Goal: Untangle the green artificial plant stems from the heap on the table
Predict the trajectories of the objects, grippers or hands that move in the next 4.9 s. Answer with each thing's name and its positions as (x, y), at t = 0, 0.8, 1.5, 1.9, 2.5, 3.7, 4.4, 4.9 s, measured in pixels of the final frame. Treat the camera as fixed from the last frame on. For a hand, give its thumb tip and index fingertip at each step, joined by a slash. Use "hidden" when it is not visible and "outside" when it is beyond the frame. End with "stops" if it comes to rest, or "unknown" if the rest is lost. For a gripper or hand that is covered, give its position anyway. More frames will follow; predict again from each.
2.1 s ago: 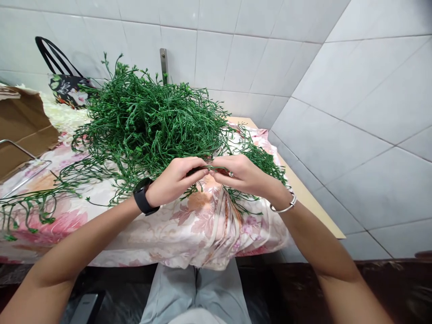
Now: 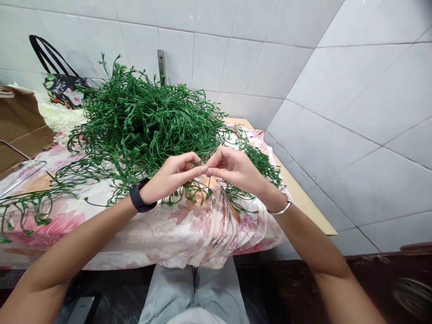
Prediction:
green artificial stem sprig: (201, 180) (158, 155) (194, 173) (204, 169) (203, 167) (198, 160) (206, 170) (202, 172)
left hand: (207, 168)/(202, 173) (155, 115)/(158, 130) (195, 164)/(200, 150) (200, 180)/(205, 157) (197, 173)/(183, 160) (194, 158)/(194, 156) (203, 175)/(203, 162) (202, 171)/(203, 164)
right hand: (207, 174)/(211, 168) (234, 152)/(228, 153) (244, 139)/(239, 141) (214, 169)/(213, 168) (217, 166)/(219, 160) (224, 162)/(228, 161) (216, 172)/(216, 167) (212, 176)/(209, 166)

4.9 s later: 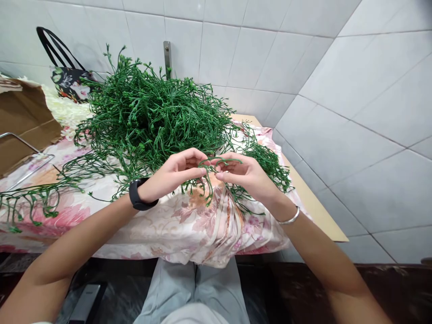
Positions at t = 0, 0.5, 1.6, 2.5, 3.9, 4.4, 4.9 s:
green artificial stem sprig: (208, 171) (208, 174) (206, 174) (211, 173) (185, 171) (200, 170) (201, 172)
left hand: (208, 171)/(209, 164) (213, 179)/(211, 178) (208, 172)/(199, 179) (211, 171)/(207, 177) (182, 146)/(192, 158) (201, 170)/(209, 162) (202, 177)/(195, 175)
right hand: (218, 176)/(215, 166) (213, 178)/(211, 178) (210, 172)/(217, 182) (214, 175)/(223, 188) (258, 140)/(258, 138) (206, 178)/(207, 176) (208, 179)/(217, 182)

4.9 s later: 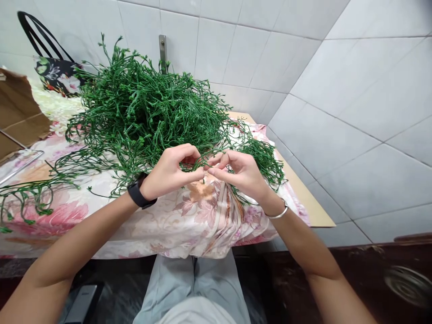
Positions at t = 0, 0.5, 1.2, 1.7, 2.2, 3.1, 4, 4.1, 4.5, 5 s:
green artificial stem sprig: (204, 165) (204, 169) (206, 168) (207, 162) (206, 171) (211, 155) stops
left hand: (204, 169)/(198, 168) (201, 173)/(201, 171) (207, 163)/(199, 170) (207, 160)/(198, 170) (210, 175)/(200, 186) (214, 139)/(221, 142) (211, 163)/(205, 154) (209, 161)/(205, 154) (213, 162)/(206, 163) (212, 155)/(198, 163)
right hand: (211, 171)/(220, 174) (212, 175)/(221, 176) (210, 171)/(211, 173) (216, 157)/(222, 167) (264, 132)/(262, 145) (236, 144)/(229, 147) (215, 161)/(216, 152) (214, 160)/(213, 149) (214, 159)/(212, 157) (214, 153)/(218, 159)

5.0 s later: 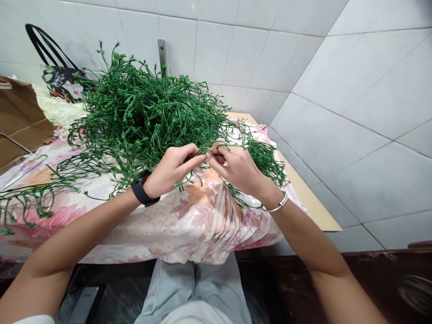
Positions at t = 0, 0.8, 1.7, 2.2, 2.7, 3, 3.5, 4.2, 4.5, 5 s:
left hand: (207, 157)/(193, 165) (210, 144)/(200, 155) (207, 134)/(205, 149) (205, 152)/(199, 156) (208, 158)/(203, 157) (207, 157)/(204, 157) (206, 159)/(203, 158) (206, 161)/(203, 159) (208, 162)/(205, 159) (206, 157)/(201, 157)
right hand: (209, 155)/(213, 161) (211, 142)/(210, 144) (264, 133)/(260, 133) (207, 146)/(206, 149) (209, 157)/(211, 154) (212, 157)/(218, 155) (209, 157)/(216, 153) (208, 158)/(216, 154) (208, 158)/(214, 153) (207, 156)/(209, 153)

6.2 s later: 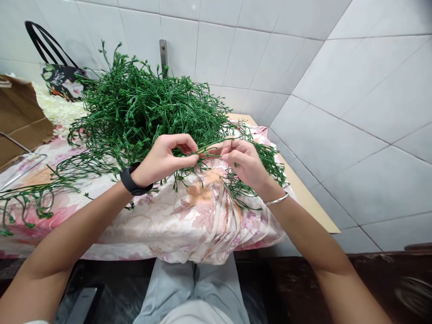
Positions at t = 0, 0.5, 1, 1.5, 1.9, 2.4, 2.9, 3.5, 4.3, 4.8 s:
green artificial stem sprig: (200, 157) (201, 162) (198, 157) (198, 159) (199, 157) (202, 159) (202, 156) (203, 162) (199, 167) (190, 169)
short green stem piece: hidden hidden hidden hidden hidden hidden hidden hidden (241, 135) (267, 131)
left hand: (198, 157)/(197, 156) (197, 163)/(199, 162) (190, 154)/(192, 154) (197, 158)/(203, 159) (202, 149)/(201, 151) (205, 159)/(203, 159) (198, 149)/(198, 153) (206, 159)/(202, 168) (208, 161)/(204, 170) (200, 155)/(198, 160)
right hand: (222, 155)/(226, 154) (223, 156)/(222, 155) (209, 161)/(207, 164) (228, 135)/(202, 162) (216, 156)/(200, 154) (207, 161)/(205, 166) (211, 154)/(215, 168) (216, 155)/(220, 163) (254, 119)/(258, 133) (269, 127)/(263, 132)

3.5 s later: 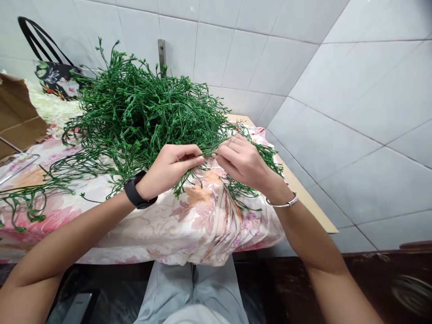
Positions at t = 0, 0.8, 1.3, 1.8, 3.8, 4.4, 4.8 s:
green artificial stem sprig: (204, 162) (200, 167) (190, 170) (192, 170) (195, 154) stops
short green stem piece: hidden (241, 135) (266, 131) hidden hidden hidden hidden
left hand: (206, 160)/(202, 168) (209, 161)/(204, 170) (200, 155)/(198, 160) (199, 156)/(199, 160) (204, 144)/(199, 150) (201, 138)/(200, 143) (204, 141)/(205, 145)
right hand: (217, 155)/(220, 163) (254, 119)/(258, 134) (268, 127)/(263, 132) (258, 136)/(249, 136) (216, 308)/(222, 306) (211, 149)/(210, 153) (223, 145)/(218, 135)

